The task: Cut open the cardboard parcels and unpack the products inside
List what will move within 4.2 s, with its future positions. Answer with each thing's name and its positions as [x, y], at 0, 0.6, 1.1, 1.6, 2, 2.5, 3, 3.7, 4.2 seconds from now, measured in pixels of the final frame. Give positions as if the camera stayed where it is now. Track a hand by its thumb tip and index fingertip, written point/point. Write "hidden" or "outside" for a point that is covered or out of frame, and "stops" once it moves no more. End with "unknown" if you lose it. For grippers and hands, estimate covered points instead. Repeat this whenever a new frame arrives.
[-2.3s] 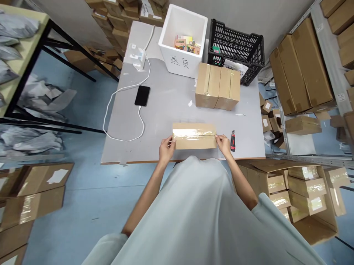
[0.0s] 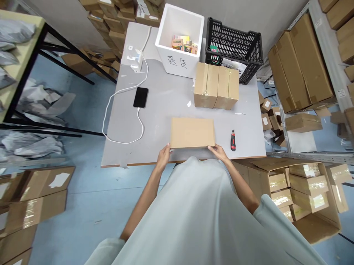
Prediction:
small taped cardboard box: [192, 132] [192, 126] [200, 127] [186, 125] [199, 127] [184, 131] [196, 127] [200, 127] [193, 123]
left hand: [168, 141]/[174, 144] [181, 144]/[185, 138] [186, 136]/[188, 129] [176, 137]/[179, 130] [179, 134]/[180, 131] [164, 136]/[166, 133] [172, 132]/[170, 129] [188, 135]/[188, 129] [186, 141]/[189, 134]
right hand: [208, 146]/[207, 144] [208, 138]/[212, 133] [208, 134]/[213, 126] [191, 130]/[201, 122] [209, 131]/[213, 126] [196, 135]/[198, 133] [214, 133]/[214, 134] [208, 128]/[214, 121] [203, 125]/[210, 118]

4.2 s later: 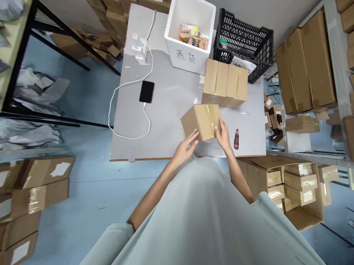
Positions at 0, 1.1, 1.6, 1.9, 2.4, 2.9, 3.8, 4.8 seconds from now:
small taped cardboard box: [201, 122] [206, 132] [202, 132] [195, 130] [195, 130] [195, 130] [203, 129] [205, 129]
taped double cardboard parcel: [225, 84] [225, 84] [225, 84] [225, 84] [234, 88] [243, 84] stops
red and black utility knife: [237, 139] [237, 139] [237, 139] [237, 139] [237, 139] [237, 139] [224, 121] [188, 127]
left hand: [198, 141]/[200, 134] [187, 133]/[186, 127] [185, 124]/[184, 118] [194, 101]/[187, 94] [216, 98]/[213, 97] [224, 101]/[220, 98] [189, 113]/[191, 114] [191, 114]/[193, 115]
right hand: [213, 126]/[218, 118] [229, 137]/[221, 138] [220, 132]/[218, 141] unknown

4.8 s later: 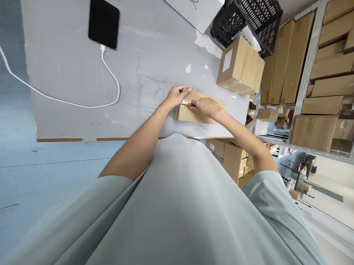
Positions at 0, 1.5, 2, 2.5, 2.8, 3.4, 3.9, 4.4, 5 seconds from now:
small taped cardboard box: [199, 110] [181, 102] [204, 114] [209, 114] stops
red and black utility knife: [192, 105] [220, 119] [232, 116] [218, 122] [204, 122] stops
left hand: [192, 89]/[190, 91] [162, 86]/[163, 97] unknown
right hand: [189, 107]/[195, 106] [214, 110]/[212, 116] [227, 114]/[224, 117] [213, 127]/[211, 115] [203, 127]/[199, 114] [202, 127]/[199, 115] [202, 128]/[201, 113] [202, 129]/[199, 116] [204, 130]/[200, 117]

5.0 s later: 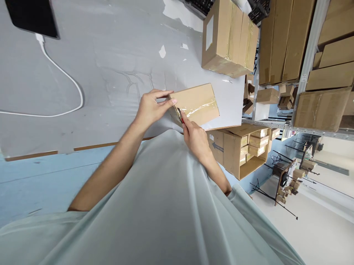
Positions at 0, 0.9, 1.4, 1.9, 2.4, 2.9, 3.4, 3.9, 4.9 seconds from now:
small taped cardboard box: [195, 105] [196, 106] [197, 110] [198, 109] [204, 105] [202, 105] [198, 104] stops
red and black utility knife: [182, 119] [182, 121] [182, 121] [226, 115] [224, 115] [218, 115] [219, 110] [221, 116] [218, 112]
left hand: [178, 101]/[175, 93] [180, 101]/[175, 94] [182, 106]/[179, 99] [181, 95]/[178, 89] [219, 111]/[218, 109] [218, 110]/[215, 109] [214, 111]/[215, 106] stops
right hand: [186, 126]/[180, 111] [186, 132]/[178, 112] [192, 138]/[183, 123] [223, 118]/[224, 107] [223, 117]/[223, 107] [218, 119]/[217, 108] [221, 117]/[221, 107] [222, 123]/[221, 111] [220, 122]/[219, 112]

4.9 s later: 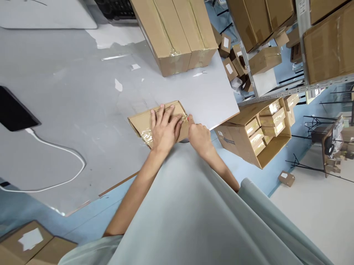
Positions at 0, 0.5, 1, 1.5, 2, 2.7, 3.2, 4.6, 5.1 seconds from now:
small taped cardboard box: [159, 124] [155, 128] [134, 141] [148, 132] [143, 132] [144, 128] [149, 127] [151, 128] [140, 127]
red and black utility knife: [189, 119] [199, 129] [178, 125] [175, 117] [130, 143] [125, 140] [184, 113] [170, 113] [146, 138]
left hand: [183, 122]/[184, 115] [174, 127]/[173, 115] [97, 160]/[93, 144] [123, 147]/[120, 137] [128, 150]/[120, 135] [128, 148]/[118, 133] [129, 146]/[118, 134] unknown
right hand: [195, 131]/[191, 118] [200, 133]/[199, 121] [170, 120]/[172, 124] [176, 122]/[175, 118] [129, 148]/[131, 141] [129, 140]/[128, 138] [186, 113]/[184, 114] [165, 116]/[167, 108] [144, 140]/[139, 131]

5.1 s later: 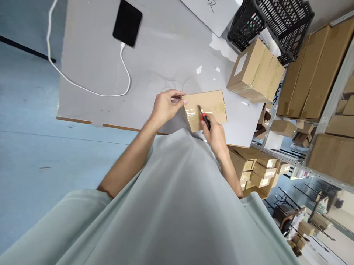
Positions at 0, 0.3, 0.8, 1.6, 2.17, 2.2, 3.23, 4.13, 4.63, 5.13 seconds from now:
red and black utility knife: [205, 119] [193, 119] [189, 116] [190, 124] [226, 122] [230, 121] [224, 120] [224, 126] stops
left hand: [186, 101]/[185, 95] [186, 101]/[186, 95] [185, 101]/[186, 95] [185, 100]/[186, 97] [191, 104]/[184, 90] [193, 106]/[185, 91] [220, 119]/[225, 112] [224, 121]/[225, 114] stops
right hand: [205, 120]/[204, 112] [193, 122]/[189, 113] [190, 125]/[190, 115] [194, 134]/[193, 124] [224, 123]/[224, 117] [226, 122]/[226, 117] [225, 125]/[225, 116] unknown

